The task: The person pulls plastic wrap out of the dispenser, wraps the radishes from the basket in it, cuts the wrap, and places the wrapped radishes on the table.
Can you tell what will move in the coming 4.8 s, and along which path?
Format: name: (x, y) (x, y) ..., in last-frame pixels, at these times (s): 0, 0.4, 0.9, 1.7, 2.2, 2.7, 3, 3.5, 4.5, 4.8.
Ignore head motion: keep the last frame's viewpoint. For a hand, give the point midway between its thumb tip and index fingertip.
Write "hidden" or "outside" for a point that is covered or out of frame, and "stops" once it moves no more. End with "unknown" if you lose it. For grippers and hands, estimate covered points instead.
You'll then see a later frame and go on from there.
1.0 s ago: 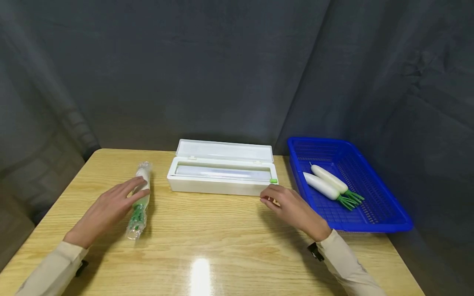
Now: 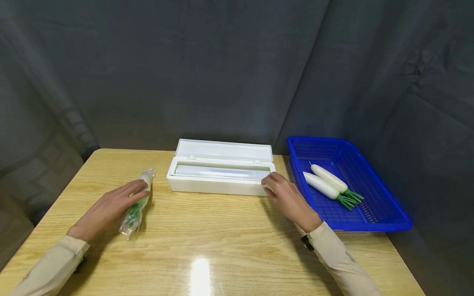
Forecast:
clear plastic wrap sheet: hidden hidden hidden hidden (224, 177) (223, 176) (224, 174) (224, 172) (223, 167) (223, 166)
left hand: (134, 196) (137, 200) (143, 204) (182, 176) (189, 177) (188, 175) (187, 174) (186, 171) (182, 161) (181, 159)
right hand: (267, 188) (267, 183) (263, 181) (263, 183) (263, 182) (263, 180) (266, 178) (265, 175) (268, 167) (268, 165)

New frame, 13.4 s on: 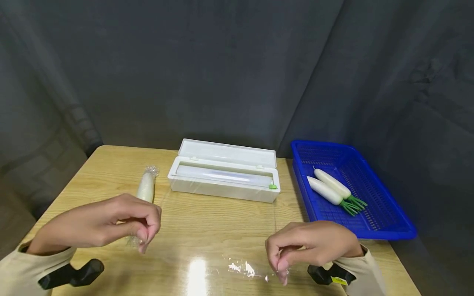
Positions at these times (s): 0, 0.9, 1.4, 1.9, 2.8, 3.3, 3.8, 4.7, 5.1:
clear plastic wrap sheet: (216, 228) (217, 235) (217, 235) (217, 237) stops
left hand: (145, 246) (171, 282) (173, 286) (171, 289) outside (194, 274) (189, 209) (182, 177) (181, 178)
right hand: (281, 273) (256, 293) (257, 293) outside (256, 272) (259, 258) (258, 243) (275, 211) (296, 199)

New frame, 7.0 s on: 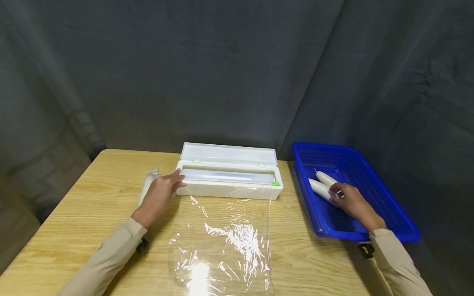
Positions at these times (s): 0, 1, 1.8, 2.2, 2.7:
white radish with green stalks: (331, 196) (330, 202) (338, 190) (343, 183) (319, 179)

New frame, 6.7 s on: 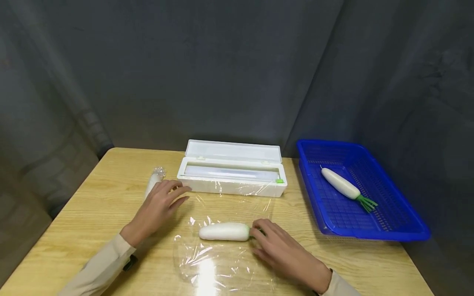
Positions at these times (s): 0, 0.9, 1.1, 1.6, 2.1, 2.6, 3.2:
clear plastic wrap sheet: (226, 238) (226, 238) (226, 238) (226, 239) (227, 230) (228, 221) (228, 216)
left hand: (190, 196) (190, 263) (187, 277) (181, 292) (184, 275) (185, 245) (188, 222)
right hand: (253, 245) (260, 272) (264, 283) (273, 288) (275, 271) (277, 239) (274, 216)

